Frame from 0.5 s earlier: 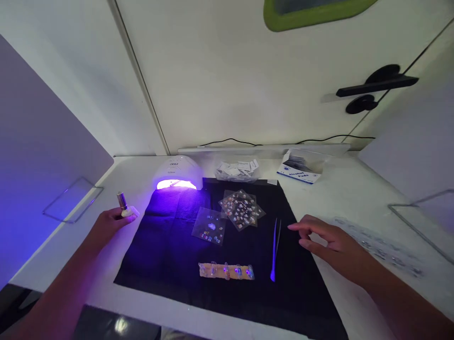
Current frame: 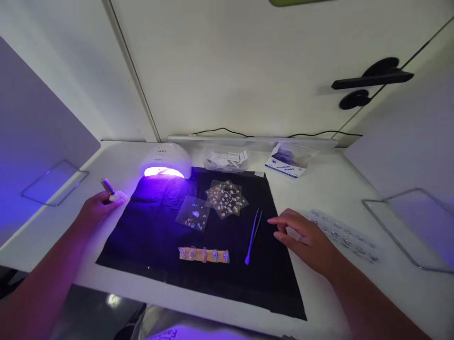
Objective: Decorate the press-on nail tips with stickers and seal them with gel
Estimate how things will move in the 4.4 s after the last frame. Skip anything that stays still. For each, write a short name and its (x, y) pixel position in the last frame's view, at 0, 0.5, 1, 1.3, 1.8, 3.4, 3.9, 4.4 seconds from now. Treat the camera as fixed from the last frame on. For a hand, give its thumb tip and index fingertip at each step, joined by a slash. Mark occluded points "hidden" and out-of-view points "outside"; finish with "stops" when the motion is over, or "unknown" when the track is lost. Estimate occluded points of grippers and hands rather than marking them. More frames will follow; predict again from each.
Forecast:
tan strip with press-on nail tips: (204, 255) (204, 255) (202, 255) (199, 262) (151, 192) hidden hidden hidden
left hand: (122, 198)/(120, 196) (120, 243)/(119, 231) (178, 259)/(181, 247) (178, 268)/(178, 262) (141, 198)/(138, 192) (158, 177)/(154, 173) (159, 176)/(154, 173) (163, 175)/(158, 171)
right hand: (272, 230)/(266, 224) (272, 239)/(267, 231) (271, 239)/(266, 232) (273, 240)/(267, 231) (277, 242)/(269, 232) stops

